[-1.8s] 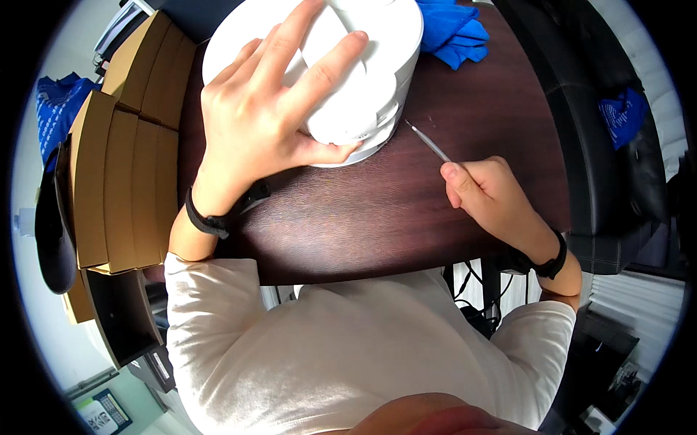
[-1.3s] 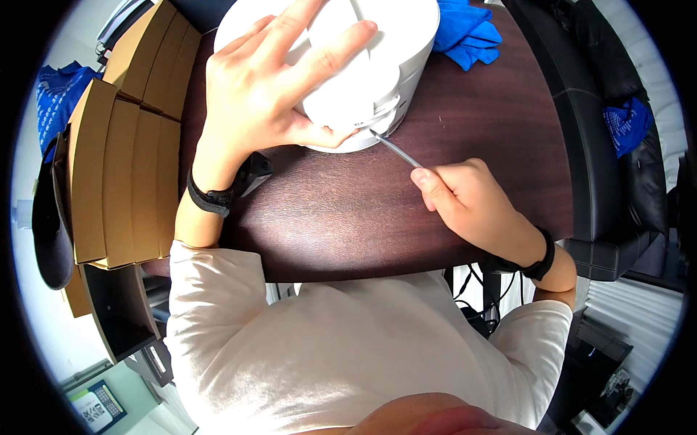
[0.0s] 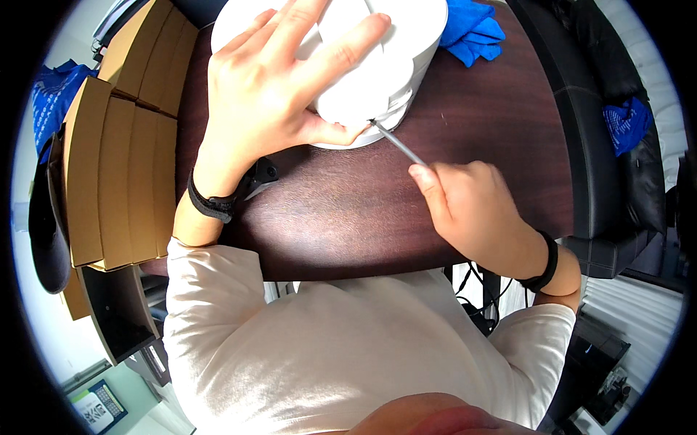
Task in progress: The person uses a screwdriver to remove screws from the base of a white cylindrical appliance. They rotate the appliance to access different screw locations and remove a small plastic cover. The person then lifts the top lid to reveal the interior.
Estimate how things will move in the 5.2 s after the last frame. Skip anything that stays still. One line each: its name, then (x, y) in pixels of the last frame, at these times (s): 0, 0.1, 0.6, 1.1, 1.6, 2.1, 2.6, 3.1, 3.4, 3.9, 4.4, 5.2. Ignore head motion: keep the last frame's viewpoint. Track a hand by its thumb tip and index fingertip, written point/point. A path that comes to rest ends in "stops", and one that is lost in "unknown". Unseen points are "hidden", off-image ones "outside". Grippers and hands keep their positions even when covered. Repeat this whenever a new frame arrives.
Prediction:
white rice cooker: (335, 57) (335, 56) (332, 58) (332, 57) (332, 58) (331, 59) (332, 60) (330, 60) (331, 61) (326, 59) stops
flathead screwdriver with gray handle: (429, 171) (446, 160) (434, 176) (421, 176) (427, 174) (456, 168) (428, 172) (460, 155) (456, 167) (429, 157) (430, 175) (428, 179)
left hand: (380, 112)/(393, 23) (378, 113)/(392, 24) (370, 102)/(375, 15) (372, 98)/(380, 14) (368, 96)/(374, 15) (370, 98)/(375, 13) (381, 110)/(384, 16) (372, 98)/(374, 13) (374, 101)/(378, 14) (385, 109)/(382, 12) (376, 104)/(379, 12) (380, 112)/(387, 14)
right hand: (412, 174)/(445, 198) (425, 164)/(457, 180) (420, 178)/(443, 206) (412, 172)/(431, 218) (411, 179)/(443, 209) (434, 171)/(465, 192) (418, 171)/(443, 225) (438, 159)/(473, 173) (430, 172)/(461, 180) (384, 141)/(394, 121) (391, 164)/(403, 168) (418, 176)/(435, 201)

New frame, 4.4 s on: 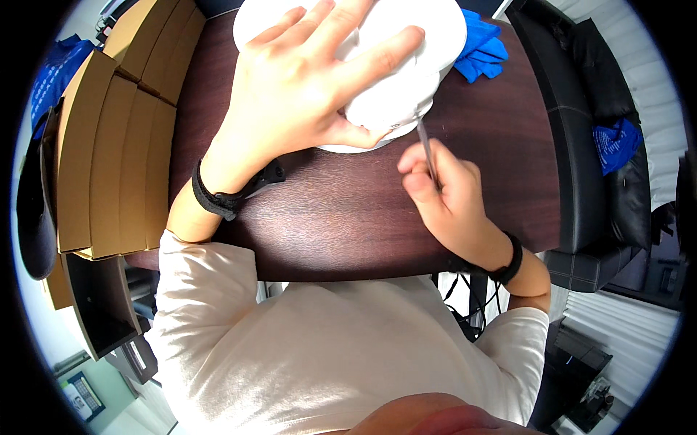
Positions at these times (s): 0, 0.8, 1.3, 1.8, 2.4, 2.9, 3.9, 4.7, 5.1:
flathead screwdriver with gray handle: (437, 183) (433, 187) (440, 176) (472, 168) (452, 172) (471, 174) (439, 164) (423, 187) (422, 190)
right hand: (402, 170)/(411, 175) (425, 183)/(437, 208) (431, 178)/(446, 203) (450, 168)/(480, 180) (435, 173)/(460, 196) (436, 169)/(457, 170) (397, 144)/(410, 129) (423, 173)/(423, 222) (422, 175)/(422, 225)

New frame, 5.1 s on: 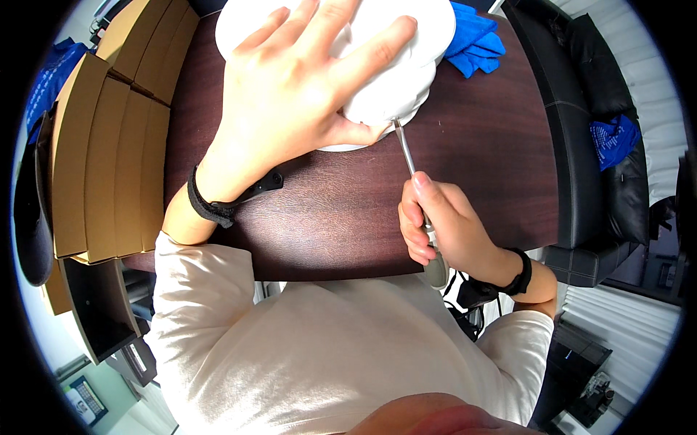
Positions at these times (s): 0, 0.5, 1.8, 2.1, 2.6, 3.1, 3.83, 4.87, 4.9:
flathead screwdriver with gray handle: (418, 187) (415, 189) (438, 156) (437, 153) (426, 172) (425, 172) (423, 173) (438, 172) (445, 172)
small silver screw: (393, 121) (394, 121) (396, 121) (395, 119) (396, 119) (396, 120) (387, 159) (400, 152) (408, 149)
left hand: (380, 99)/(398, 17) (391, 116)/(406, 22) (404, 108)/(409, 17) (395, 104)/(403, 17) (385, 99)/(408, 15) (380, 100)/(403, 16) (380, 101)/(406, 15) (379, 89)/(405, 15) (379, 88)/(405, 15)
right hand: (418, 172)/(419, 223) (416, 170)/(418, 222) (389, 138)/(409, 122) (388, 134)/(407, 125) (417, 165)/(414, 197) (416, 166)/(416, 198) (417, 167)/(415, 201) (428, 170)/(444, 182) (436, 168)/(451, 180)

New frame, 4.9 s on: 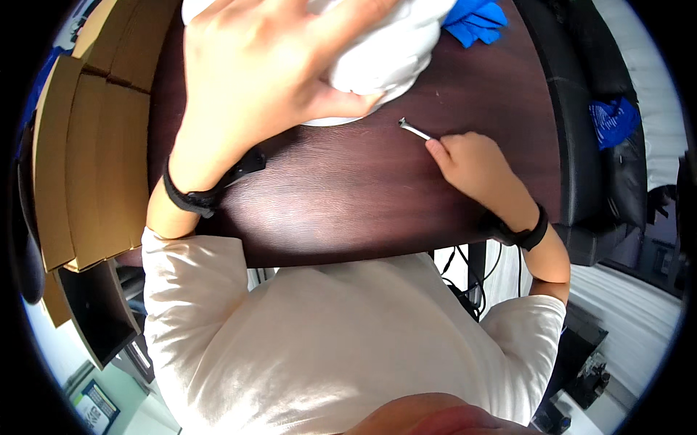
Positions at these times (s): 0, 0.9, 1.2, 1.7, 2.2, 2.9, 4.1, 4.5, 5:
white rice cooker: (325, 35) (330, 23) (315, 23) (292, 11) (284, 9) (287, 16) (286, 17) (285, 13) (306, 13)
flathead screwdriver with gray handle: (443, 146) (513, 110) (515, 105) outside outside outside (395, 121) (409, 132) (531, 117)
small white plastic cover: hidden hidden hidden hidden hidden hidden (304, 113) (311, 128) (491, 101)
small silver screw: (402, 122) (439, 120) stops
left hand: (368, 55)/outside (403, 70)/outside (344, 92)/outside (326, 110)/(293, 48) (338, 105)/(350, 103) (322, 117)/(298, 50) (292, 128)/(241, 34) (279, 134)/(251, 42) (306, 88)/outside
right hand: (433, 142)/(449, 155) (501, 90)/(501, 112) (495, 83)/(497, 109) outside outside outside (341, 122)/(355, 105) (361, 130)/(368, 119) (507, 99)/(514, 115)

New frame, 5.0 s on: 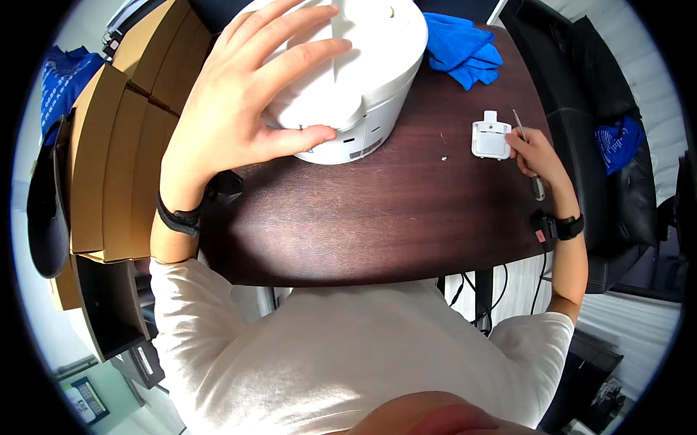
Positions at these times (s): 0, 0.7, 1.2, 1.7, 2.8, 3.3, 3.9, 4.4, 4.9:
white rice cooker: (332, 71) (335, 66) (308, 75) (298, 77) (297, 74) (304, 83) (321, 88) stops
flathead screwdriver with gray handle: (528, 150) (488, 135) (451, 140) (471, 137) (426, 164) (363, 186) (379, 194) (371, 198) (357, 196)
left hand: (332, 131)/(346, 47) (313, 129)/(316, 66) (253, 11)/(261, 13) outside/(290, 11) outside/(301, 12) outside/(296, 6) outside outside outside
right hand: (506, 135)/(513, 149) (481, 127)/(465, 135) (451, 145)/(435, 128) (460, 138)/(447, 131) (420, 162)/(418, 184) (359, 185)/(367, 208) (373, 191)/(381, 216) (365, 197)/(375, 223) (348, 194)/(354, 215)

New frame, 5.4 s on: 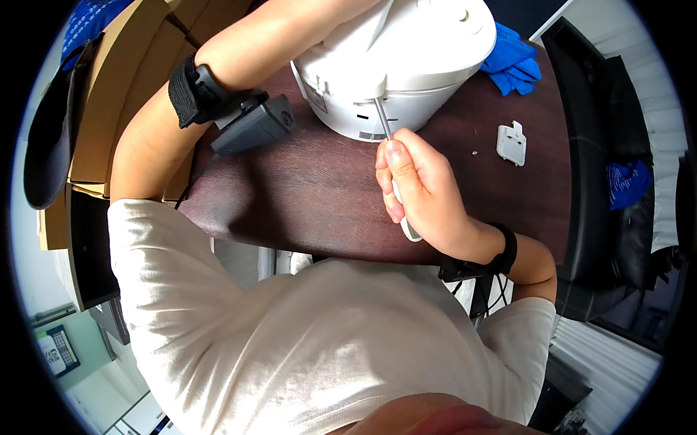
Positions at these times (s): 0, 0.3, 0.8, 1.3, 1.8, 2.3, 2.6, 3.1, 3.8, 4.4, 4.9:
flathead screwdriver with gray handle: (394, 158) (408, 158) (408, 156) (401, 157) (389, 153) (400, 157) (406, 154) (410, 147) (398, 156) (423, 171) (407, 150)
right hand: (389, 146)/(382, 173) (399, 145)/(395, 176) (401, 140)/(399, 172) (395, 150)/(393, 173) (385, 150)/(384, 167) (392, 160)/(396, 172) (398, 157)/(400, 169) (401, 147)/(405, 154) (397, 150)/(386, 172) (414, 151)/(401, 183) (400, 148)/(399, 159)

